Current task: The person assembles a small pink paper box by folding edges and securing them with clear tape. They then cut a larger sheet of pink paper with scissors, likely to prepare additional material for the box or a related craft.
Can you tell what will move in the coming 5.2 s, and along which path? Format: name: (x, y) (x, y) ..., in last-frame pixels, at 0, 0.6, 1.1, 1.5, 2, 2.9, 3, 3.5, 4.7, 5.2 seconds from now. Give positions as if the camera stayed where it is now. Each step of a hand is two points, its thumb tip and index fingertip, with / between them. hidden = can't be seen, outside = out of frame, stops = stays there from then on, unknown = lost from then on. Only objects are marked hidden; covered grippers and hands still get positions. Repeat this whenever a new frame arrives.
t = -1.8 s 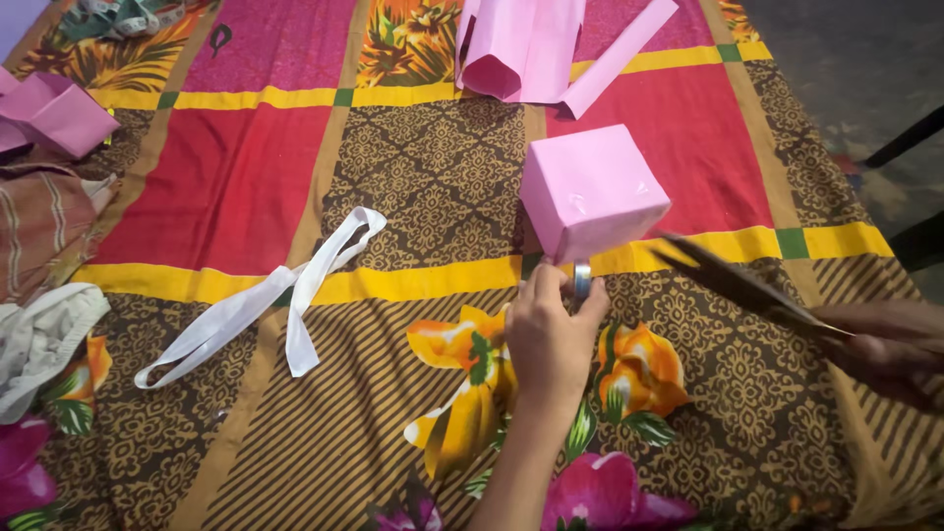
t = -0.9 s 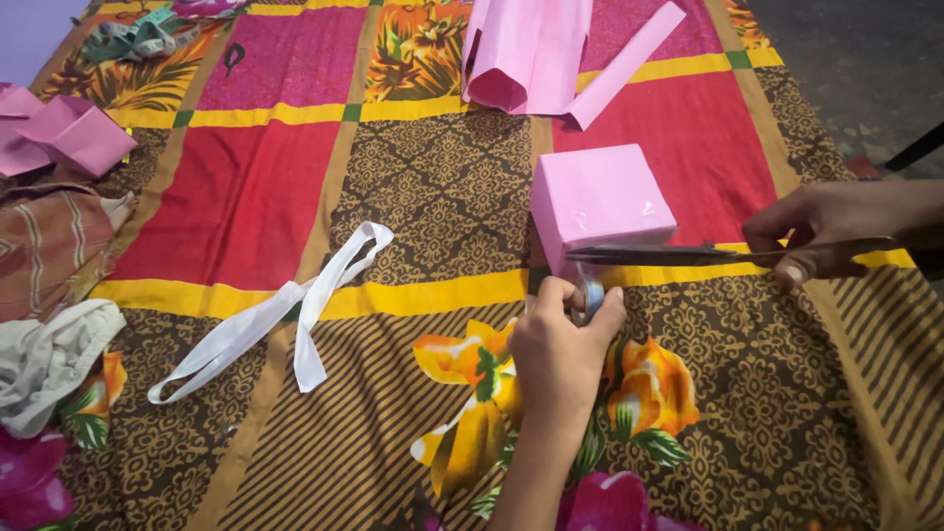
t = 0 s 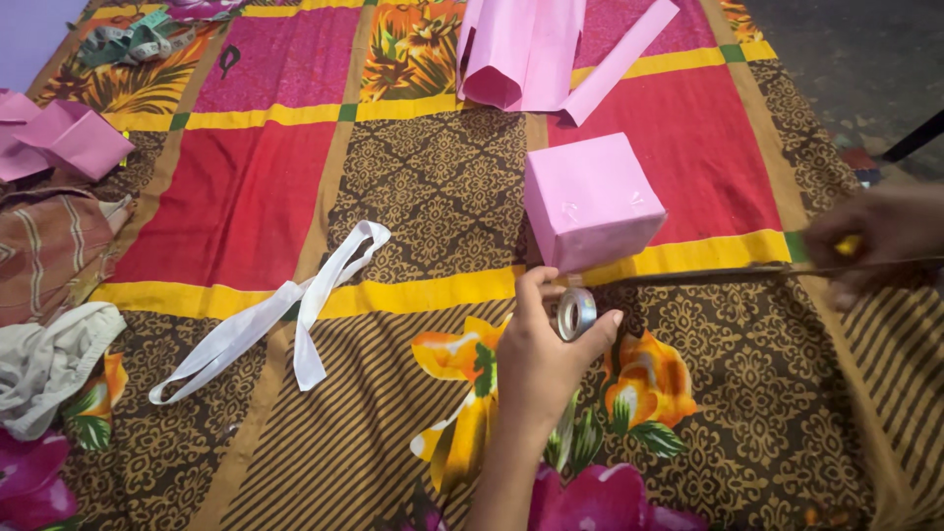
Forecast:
pink paper box: (593, 202) (593, 202) (593, 202) (609, 168) (605, 228) (606, 230) (600, 241) (600, 241) (612, 240) (612, 239)
roll of clear tape: (575, 313) (584, 325) (565, 311) (529, 296) (556, 303) (579, 310) (584, 312) (604, 344) (662, 342) (668, 331)
brass-handled scissors: (767, 271) (797, 271) (806, 264) stops
left hand: (618, 318)/(555, 275) (612, 339)/(574, 247) (605, 326)/(524, 250) (562, 317)/(507, 244) (592, 329)/(538, 240) (616, 344)/(576, 267) (635, 351)/(585, 273) (646, 380)/(606, 304) (638, 316)/(660, 275) (618, 287)/(659, 256)
right hand: (803, 299)/(836, 280) (804, 326)/(844, 335) (675, 255)/(675, 208) (664, 162)/(650, 160) (660, 184)/(632, 181) (657, 169)/(643, 194) (708, 177)/(695, 200) (625, 371)/(614, 353) (658, 369)/(705, 336) (666, 351)/(693, 323)

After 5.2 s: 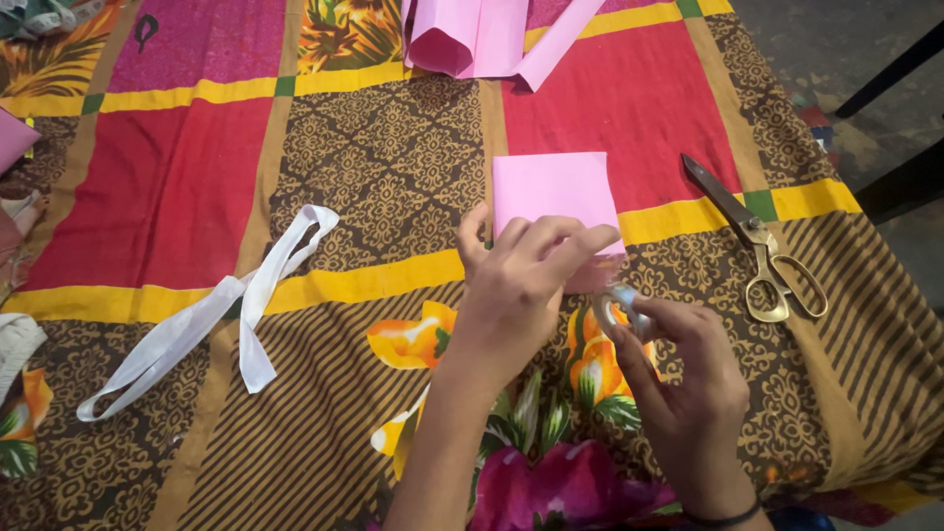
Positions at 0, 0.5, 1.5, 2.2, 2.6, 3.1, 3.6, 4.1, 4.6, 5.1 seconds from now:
pink paper box: (558, 215) (553, 214) (562, 213) (607, 242) (607, 242) (607, 242) (607, 242) (607, 242) (600, 237) (567, 228)
roll of clear tape: (621, 311) (622, 303) (734, 301) (689, 296) (685, 330) (666, 339) (666, 340) (665, 342) stops
left hand: (567, 266)/(607, 232) (585, 264)/(613, 223) (584, 275)/(606, 247) (648, 251)/(633, 269) (656, 164)/(615, 173) (636, 206)/(609, 189) (631, 214)/(612, 196) (626, 223)/(612, 208) (619, 198)/(602, 180) (607, 280)/(615, 213)
right hand: (620, 332)/(646, 301) (618, 306)/(629, 263) (744, 274)/(715, 258) (715, 303)/(724, 266) (673, 335)/(694, 277) (665, 344)/(659, 287) (664, 341)/(657, 293) stops

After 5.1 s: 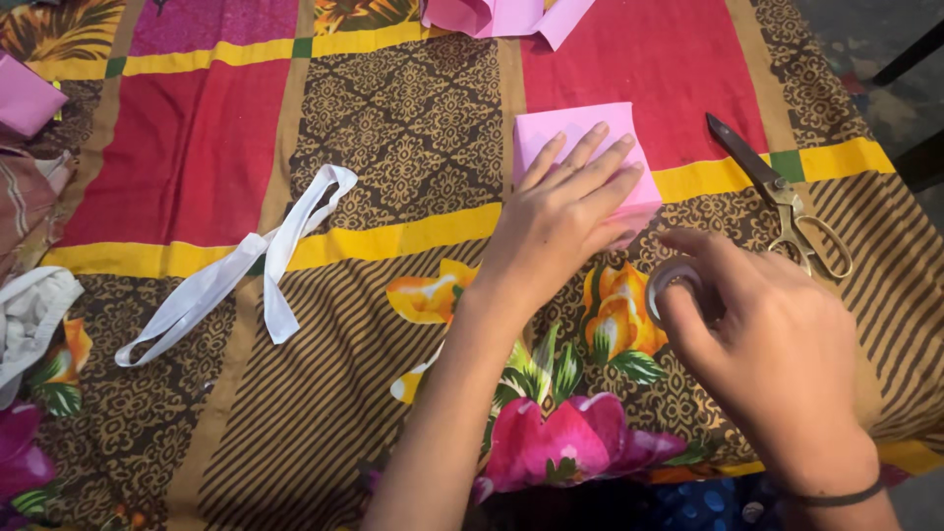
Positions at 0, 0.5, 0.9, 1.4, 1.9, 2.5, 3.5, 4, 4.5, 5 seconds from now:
pink paper box: (587, 174) (569, 136) (569, 127) (572, 125) (572, 124) (569, 116) (576, 144) stops
roll of clear tape: (679, 292) (643, 223) (629, 238) (622, 234) (620, 225) (616, 219) (615, 231) (618, 232) (616, 241) (615, 240)
brass-handled scissors: (782, 195) (782, 195) (782, 195) (782, 195) (782, 195) (782, 195) (781, 199) (836, 171) (795, 250) (760, 207)
left hand: (625, 232)/(636, 164) (606, 153)/(608, 107) (598, 163)/(607, 115) (597, 171)/(611, 121) (604, 168)/(611, 120) (625, 151)/(619, 124) (638, 242)/(604, 237) (662, 236)/(614, 247) (656, 242)/(626, 259) (650, 241)/(619, 264)
right hand: (674, 285)/(671, 242) (631, 223)/(638, 177) (620, 237)/(624, 186) (619, 241)/(621, 183) (618, 233)/(618, 175) (616, 246)/(634, 181) (790, 259)/(819, 253) (838, 212)/(822, 245) (871, 270)/(859, 282) (823, 240)/(840, 233)

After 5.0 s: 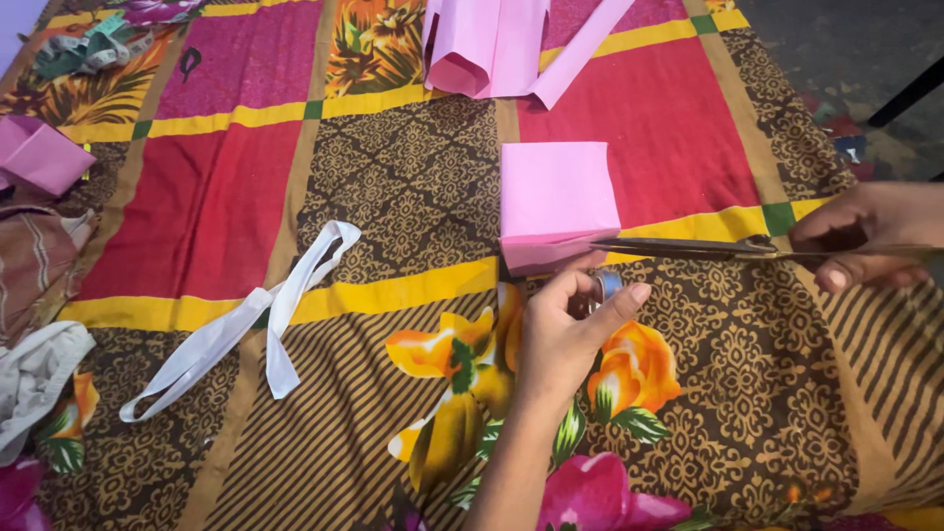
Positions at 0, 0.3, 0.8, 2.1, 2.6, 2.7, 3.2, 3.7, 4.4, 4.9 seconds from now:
roll of clear tape: (605, 291) (607, 291) (605, 297) (632, 320) (629, 331) (628, 339) (620, 339) (587, 315) (557, 305) (556, 293)
brass-handled scissors: (752, 249) (751, 242) (765, 252) (778, 261) stops
left hand: (637, 293)/(610, 313) (640, 292)/(610, 313) (640, 301)/(600, 320) (602, 327)/(595, 296) (613, 326)/(597, 299) (609, 329)/(597, 307) (606, 325)/(588, 317) (562, 233)/(544, 232) (549, 249)/(540, 205) (534, 236)/(540, 191)
right hand: (816, 283)/(834, 274) (819, 278)/(835, 264) (841, 284)/(854, 266) (659, 363)/(660, 332) (647, 378)/(660, 341) (643, 380)/(654, 346) (624, 374)/(637, 340) (574, 338)/(599, 323) (553, 323)/(573, 308) (552, 313)/(578, 301)

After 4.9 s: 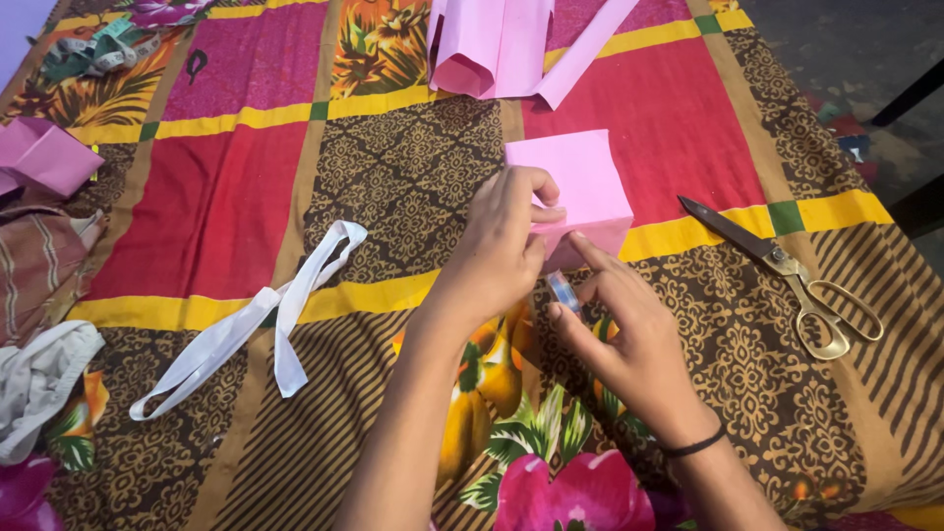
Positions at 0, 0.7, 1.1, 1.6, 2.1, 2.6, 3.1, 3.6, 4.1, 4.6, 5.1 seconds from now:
roll of clear tape: (563, 294) (571, 277) (571, 275) (570, 275) (571, 274) (569, 274) (567, 279) (564, 269) (558, 267) (566, 266) (541, 276)
left hand: (541, 237)/(548, 192) (558, 223)/(553, 183) (569, 188)/(558, 174) (568, 195)/(556, 179) (563, 207)/(551, 179) (551, 189)/(530, 168) (562, 242)/(566, 212) (565, 238)/(562, 214) (563, 229)/(562, 214) (561, 267)/(556, 268) (561, 266)/(552, 275)
right hand: (559, 314)/(584, 302) (561, 294)/(589, 292) (561, 291)/(589, 292) (559, 290)/(588, 289) (557, 290)/(589, 291) (558, 290)/(590, 292) (556, 291)/(588, 293) (551, 282)/(584, 286) (549, 292)/(570, 288) (572, 284)/(567, 285) (819, 324)/(841, 298)

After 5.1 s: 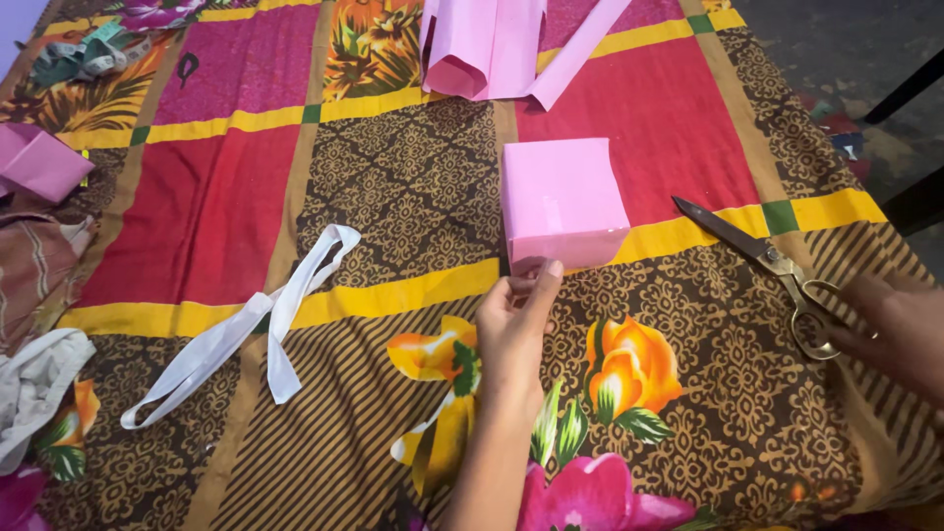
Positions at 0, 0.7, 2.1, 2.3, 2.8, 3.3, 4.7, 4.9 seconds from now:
pink paper box: (563, 205) (563, 205) (563, 205) (563, 205) (552, 206) (575, 153) (535, 136) (535, 136)
roll of clear tape: (534, 280) hidden (524, 306) (501, 273) (491, 262) (456, 253) (441, 200) (443, 212)
brass-handled scissors: (776, 263) (844, 234) (796, 266) (783, 270) (776, 279) hidden (761, 261) (766, 264)
left hand: (553, 271)/(545, 279) (546, 269)/(550, 271) (558, 305)/(526, 265) (517, 269)/(496, 231) (469, 268)/(476, 243) (421, 251)/(446, 229) (402, 205)/(411, 194) (402, 214)/(424, 198)
right hand: (807, 326)/(829, 300) (799, 334)/(826, 328) (790, 312)/(816, 309) (789, 321)/(827, 326) (555, 248)/(562, 230) (548, 212)/(561, 192) (716, 243)/(751, 212) (717, 261)/(752, 233)

